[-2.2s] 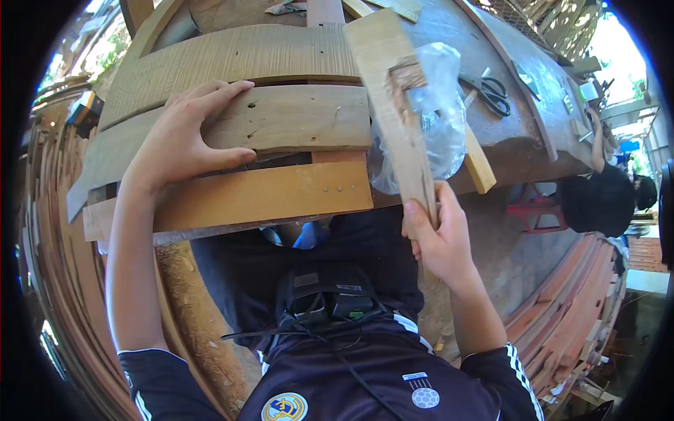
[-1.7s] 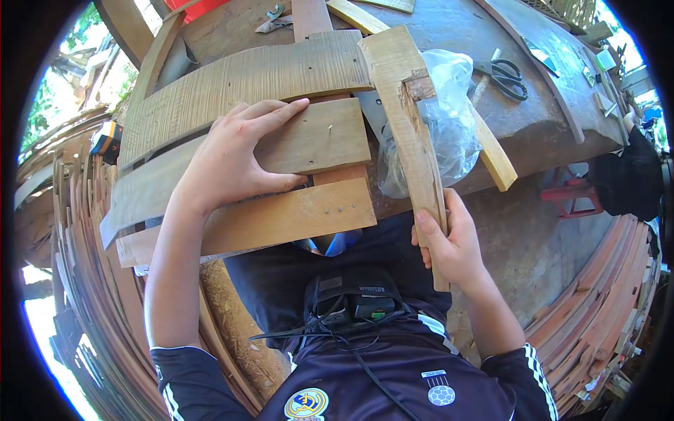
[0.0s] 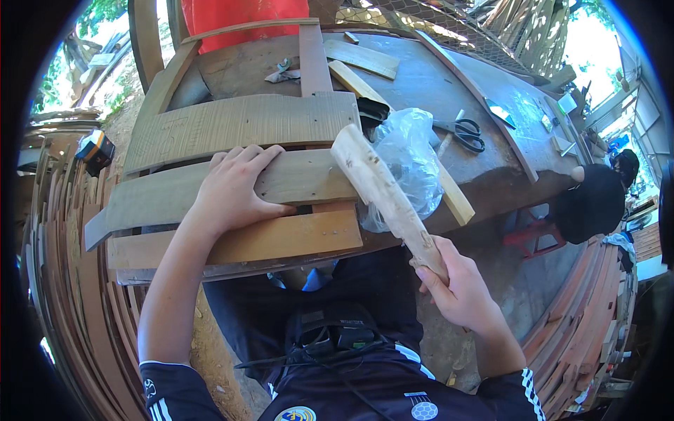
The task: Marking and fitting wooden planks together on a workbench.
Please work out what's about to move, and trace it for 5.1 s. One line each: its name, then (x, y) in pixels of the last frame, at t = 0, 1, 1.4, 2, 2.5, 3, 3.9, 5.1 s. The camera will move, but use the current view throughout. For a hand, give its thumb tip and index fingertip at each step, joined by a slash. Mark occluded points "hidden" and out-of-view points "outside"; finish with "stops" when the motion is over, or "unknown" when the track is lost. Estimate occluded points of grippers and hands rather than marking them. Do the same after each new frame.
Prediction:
rough notched wooden stick: (392, 200) (385, 197) (460, 160) (405, 165) (404, 170) (553, 247) (369, 192) (380, 194)
left hand: (283, 212)/(275, 150) (266, 210)/(256, 150) (267, 207)/(249, 147) (269, 205)/(246, 144) (268, 206)/(246, 146) (264, 202)/(244, 143) stops
right hand: (418, 277)/(420, 243) (421, 260)/(427, 234) (461, 258)/(466, 238) (443, 245)/(449, 221) (415, 250)/(428, 245) (587, 243)/(541, 207) (447, 257)/(454, 244) (411, 258)/(414, 242)

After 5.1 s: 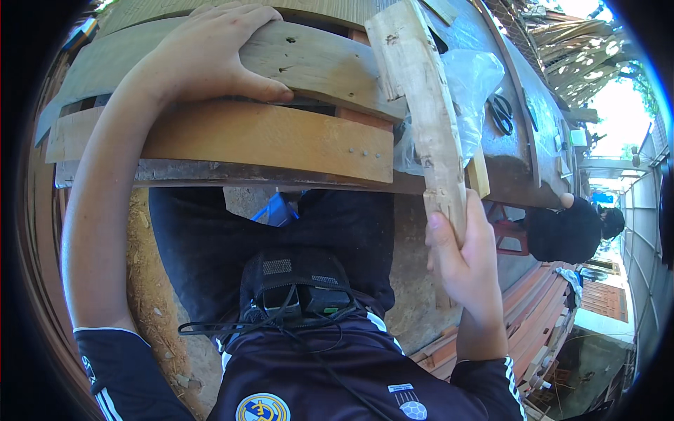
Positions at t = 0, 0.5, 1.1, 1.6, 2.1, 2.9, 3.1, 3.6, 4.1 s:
rough notched wooden stick: (432, 126) (426, 125) (605, 278) (453, 112) (452, 112) (492, 139) stops
wooden frame with nailed slats: (269, 58) (269, 58) (269, 58) (269, 58) (210, 49) outside outside outside outside
long narrow wooden slat: hidden hidden hidden hidden hidden (151, 13) (151, 13) (184, 28) (217, 42)
left hand: (266, 89)/(269, 14) (272, 99)/(265, 19) (294, 100)/(276, 19) (269, 86)/(272, 13) (210, 159)/(222, 93) unknown
right hand: (438, 216)/(442, 197) (451, 220)/(457, 205) (612, 274)/(602, 237) (448, 214)/(448, 191) (442, 163)/(451, 145) (411, 229)/(416, 221) (299, 146)/(280, 106) (264, 53)/(274, 13) (257, 49)/(275, 6)

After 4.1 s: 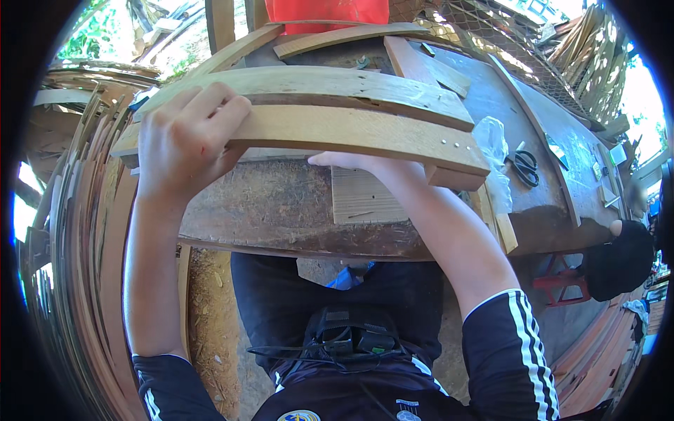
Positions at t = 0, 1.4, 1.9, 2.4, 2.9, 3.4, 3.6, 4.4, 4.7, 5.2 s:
wooden frame with nailed slats: (305, 105) hidden hidden (447, 115) (340, 95) (338, 114) (351, 111) (304, 170) (299, 185) (283, 189)
long narrow wooden slat: (284, 155) (551, 182) (503, 103) stops
small square wooden board: (366, 196) (366, 196) (366, 196) (366, 196) (366, 196) (355, 198) (362, 196) (544, 193) (536, 129) (521, 147)
hand saw: (404, 170) (404, 170) (404, 170) (435, 161) (446, 150) (457, 139) stops
right hand: (314, 153)/(320, 116) (560, 253)/(570, 248) (420, 163)/(425, 133) (426, 125)/(445, 116) (369, 238)/(361, 158) (353, 234)/(332, 196) (367, 219)/(367, 186) (566, 207)/(567, 199) (558, 127)/(549, 136) (420, 112)/(422, 90)

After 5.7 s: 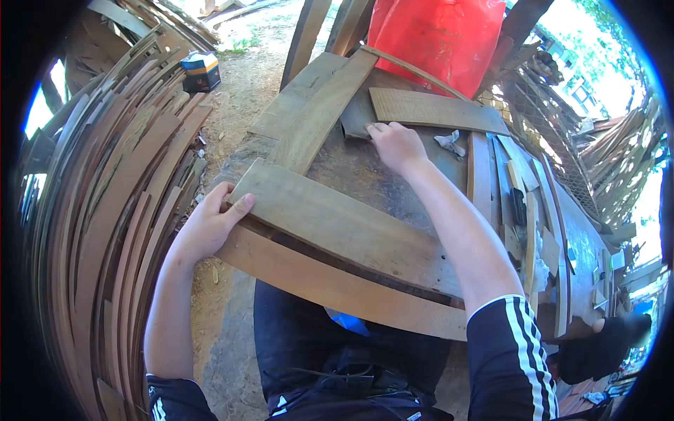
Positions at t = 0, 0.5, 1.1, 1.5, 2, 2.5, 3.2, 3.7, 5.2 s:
rough notched wooden stick: (531, 253) (531, 253) (531, 253) (537, 253) (547, 262) (518, 308) (583, 320) (502, 312) (519, 303)
wooden frame with nailed slats: (342, 226) (371, 243) stops
dark sandpaper sheet: (358, 116) (506, 137) (572, 228) (558, 236) stops
left hand: (250, 197)/(243, 197) (234, 201)/(222, 202) (404, 294)/(418, 261) (436, 297)/(463, 248) (432, 297)/(448, 243) (440, 261)/(435, 241) (438, 245)/(426, 244) (430, 241)/(418, 243) (435, 237)/(416, 240)
right hand: (375, 143)/(371, 127) (571, 186)/(557, 185) (579, 268)/(571, 260) (514, 293)/(531, 278) (528, 292)/(531, 279) (491, 357)/(495, 344) (553, 362)/(551, 354) (485, 364)/(496, 353) (512, 342)/(517, 338)

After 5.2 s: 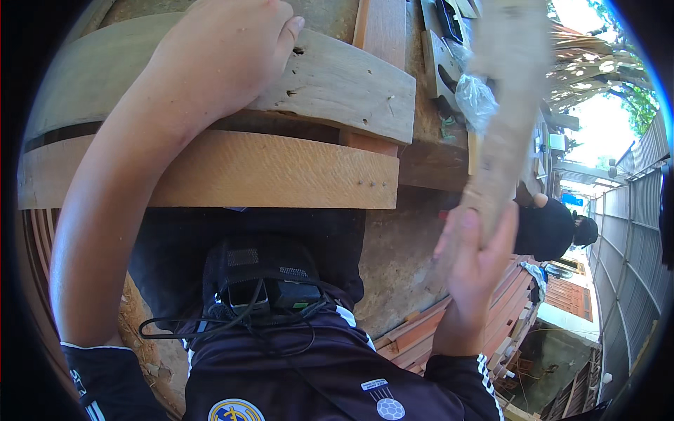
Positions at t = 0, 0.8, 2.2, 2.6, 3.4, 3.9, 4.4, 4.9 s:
rough notched wooden stick: (503, 132) (588, 215) (445, 131) (600, 260) (601, 296) (461, 165) (581, 200) (444, 178)
left hand: (296, 20)/(264, 35) (298, 21)/(264, 32) (293, 25)/(261, 38) (292, 25)/(256, 48) stops
right hand: (467, 209)/(471, 202) (462, 229)/(471, 219) (419, 220)/(430, 187) (513, 242)/(527, 214) (511, 280)/(522, 251) (452, 276)/(468, 248) (483, 272)/(491, 255) (445, 280)/(464, 255)

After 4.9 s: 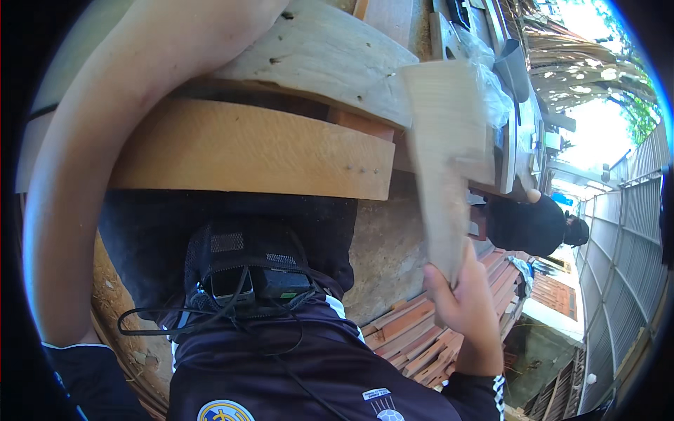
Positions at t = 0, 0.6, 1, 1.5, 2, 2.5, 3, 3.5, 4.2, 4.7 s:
rough notched wooden stick: (442, 163) (402, 110) (423, 100) (448, 102) (444, 102) (437, 106) (430, 109) (456, 110) (427, 110) (444, 46)
left hand: outside/(242, 12) (265, 105)/outside (265, 87)/outside (265, 23)/outside outside outside outside outside outside (274, 129)/outside
right hand: (441, 271)/(460, 245) (390, 218)/(414, 177) (410, 222)/(431, 186) (437, 227)/(451, 198) (406, 225)/(420, 211) (476, 257)/(477, 231) (411, 231)/(427, 216) (413, 224)/(427, 212) (400, 222)/(418, 212) (439, 117)/(437, 97)

